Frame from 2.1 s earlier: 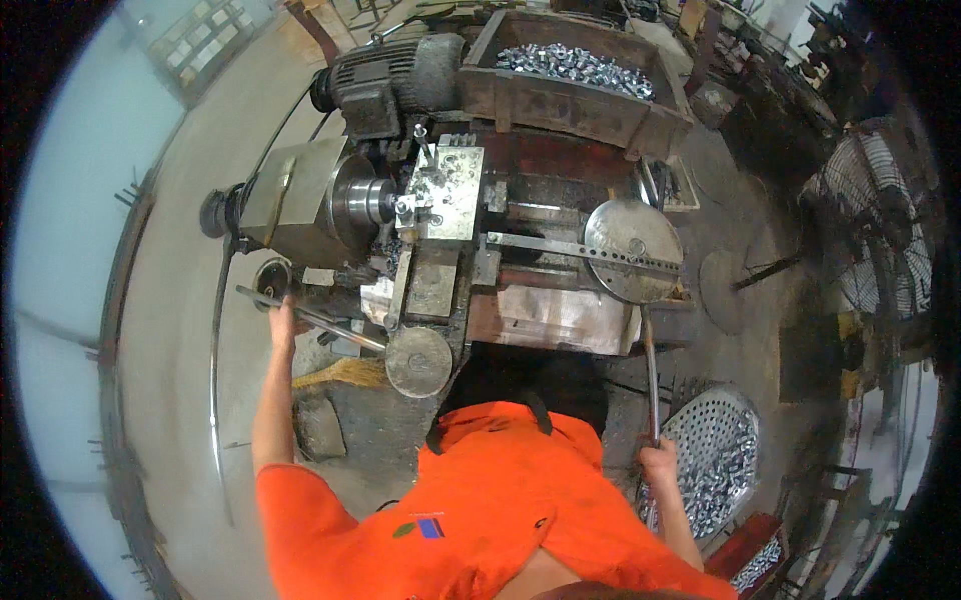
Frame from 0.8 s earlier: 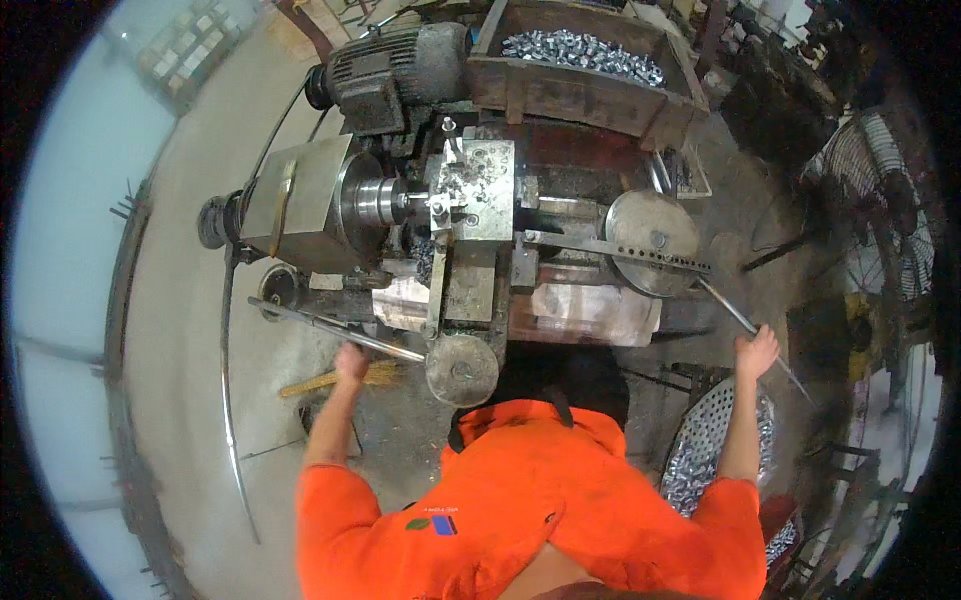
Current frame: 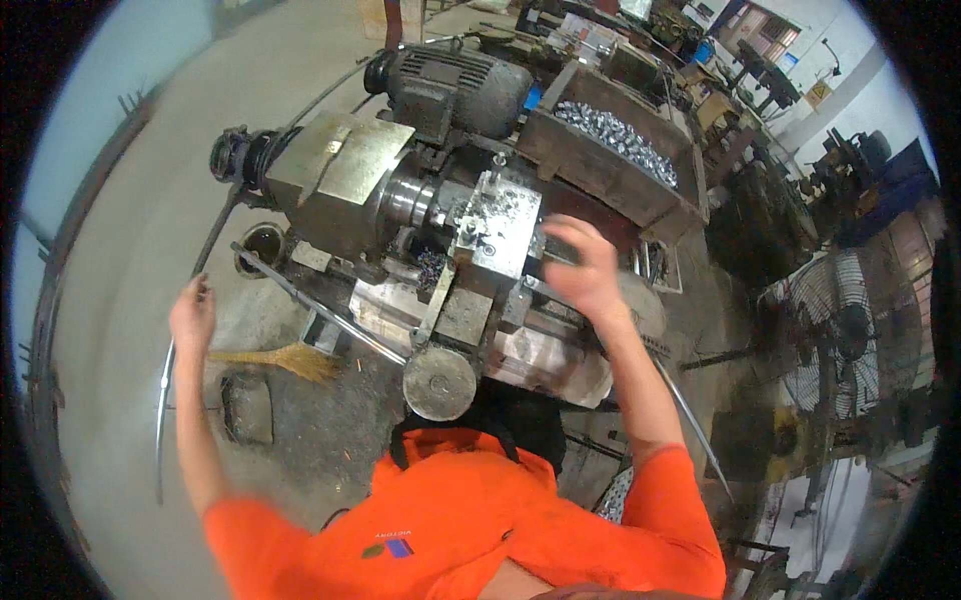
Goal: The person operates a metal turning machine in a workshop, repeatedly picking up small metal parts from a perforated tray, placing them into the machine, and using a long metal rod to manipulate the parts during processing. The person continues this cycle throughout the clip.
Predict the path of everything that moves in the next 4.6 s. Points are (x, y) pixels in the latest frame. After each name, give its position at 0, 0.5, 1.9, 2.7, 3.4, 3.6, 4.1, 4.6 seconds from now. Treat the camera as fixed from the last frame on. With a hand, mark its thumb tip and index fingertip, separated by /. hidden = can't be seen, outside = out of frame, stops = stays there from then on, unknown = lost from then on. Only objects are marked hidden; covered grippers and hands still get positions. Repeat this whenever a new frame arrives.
long curved metal rod lever: (177, 322) (169, 302) (223, 297) (220, 327) (218, 357) (218, 357) (218, 357) (211, 347)
small shiny metal part: hidden hidden hidden (594, 511) (615, 417) (533, 352) (471, 315) (437, 210)
left hand: (214, 297)/(206, 281) (166, 327)/(156, 334) (230, 345)/(212, 334) (368, 291)/(371, 277) (417, 285)/(416, 279) (514, 333)/(521, 347) (458, 325)/(453, 317) (220, 382)/(204, 377)
right hand: (556, 270)/(549, 234) (435, 235)/(441, 225) (678, 289)/(684, 264) (598, 515)/(597, 510) (620, 447)/(614, 427) (552, 403)/(541, 374) (496, 353)/(484, 334) (442, 226)/(443, 220)

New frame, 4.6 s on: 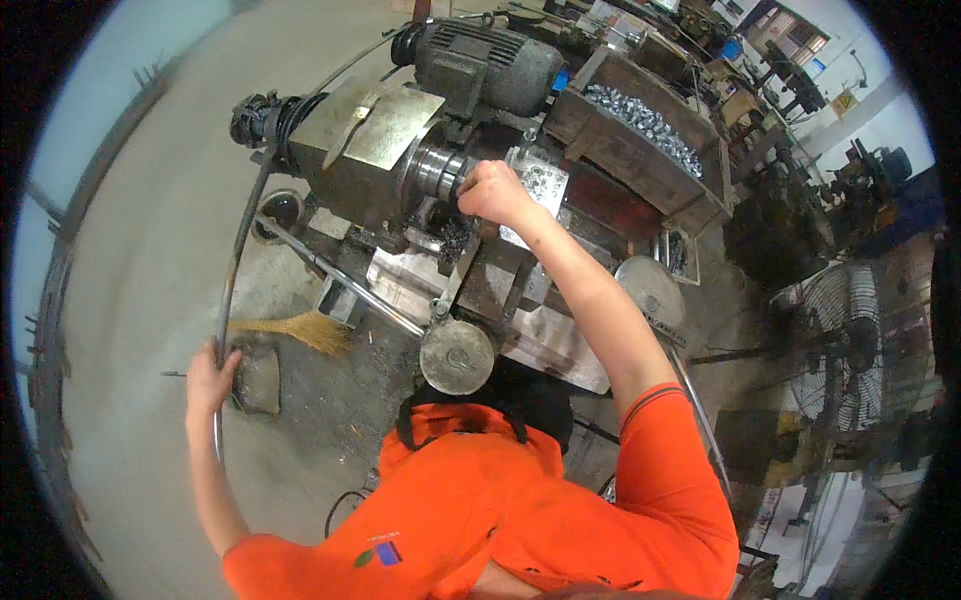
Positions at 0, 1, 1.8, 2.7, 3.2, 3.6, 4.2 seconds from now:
steel feed lever on a large disc: (703, 423) (703, 423) (677, 437) (649, 448) (716, 404) stops
long curved metal rod lever: (224, 315) (189, 283) stops
left hand: (231, 351)/(215, 345) (292, 291)/(284, 284) (286, 236)/(285, 247) (297, 237)/(294, 254) (282, 244)/(286, 251) (335, 295)/(317, 296) (305, 299)/(295, 288)
right hand: (467, 199)/(468, 193) (624, 291)/(623, 278) (676, 460)/(682, 461) (640, 477)/(652, 467) (687, 412)/(716, 396) (637, 433)/(648, 417) (633, 312)/(633, 286)

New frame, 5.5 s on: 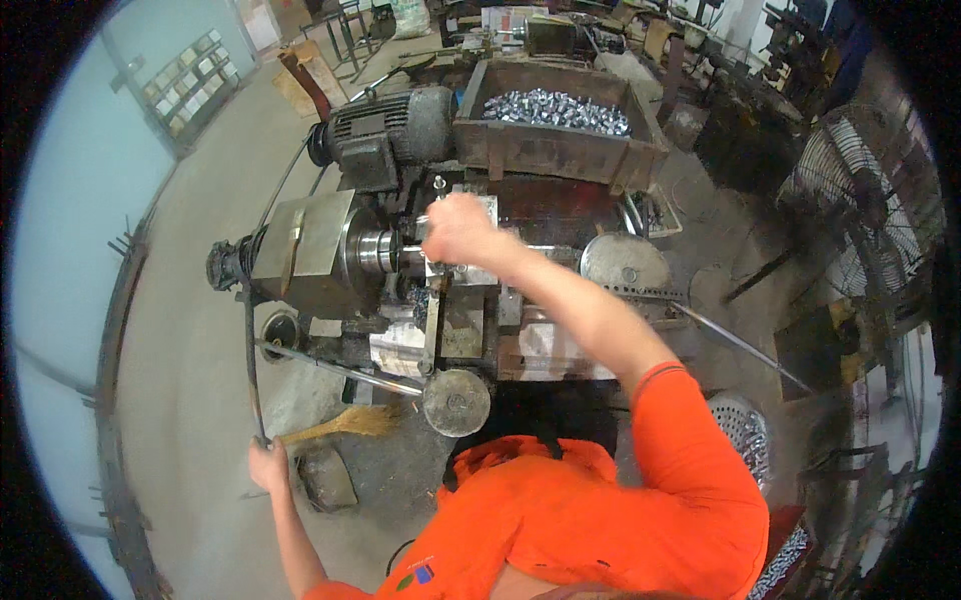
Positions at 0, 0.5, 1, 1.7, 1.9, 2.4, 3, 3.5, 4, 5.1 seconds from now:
long curved metal rod lever: (252, 390) (253, 380) (238, 394) (221, 412) stops
small shiny metal part: hidden hidden hidden hidden hidden (714, 453) (513, 329) (459, 316) (412, 247) (414, 250)
left hand: (275, 439)/(263, 444) (292, 390)/(274, 381) (371, 342)/(373, 333) (370, 335)/(365, 327) (370, 337)/(364, 331) (372, 334)/(374, 333) (490, 322)/(532, 356) (462, 309)/(464, 332) (261, 423)/(248, 412) (250, 395)/(239, 387)
right hand: (440, 245)/(445, 235) (557, 208)/(546, 162) (742, 433)/(745, 425) (703, 478)/(709, 476) (701, 475)/(707, 473) (716, 455)/(718, 452) (540, 378)/(520, 350) (482, 369)/(471, 340) (425, 269)/(427, 258) (476, 262)/(466, 244)

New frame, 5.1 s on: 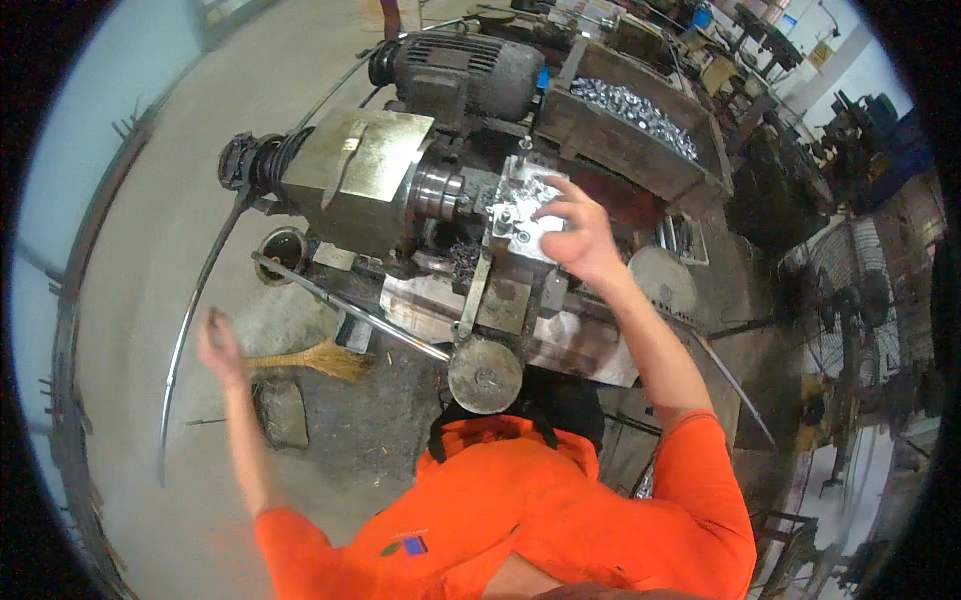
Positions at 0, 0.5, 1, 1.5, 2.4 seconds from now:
steel feed lever on a large disc: (736, 384) (740, 385) (705, 412) (651, 434) (733, 386)
steel cross-slide lever on a small disc: (351, 307) (351, 307) (344, 311) (336, 307) (325, 309)
sliding lathe carriage with tool block: (529, 210) (529, 210) (524, 210) (506, 204) (499, 207)
left hand: (232, 318)/(220, 307) (328, 328)/(320, 317) (302, 272)/(299, 279) (306, 270)/(309, 282) (326, 319)/(311, 321)
right hand: (545, 238)/(538, 216) (714, 360)/(720, 344) (706, 434)/(713, 433) (640, 473)/(637, 466) (672, 413)/(694, 390)

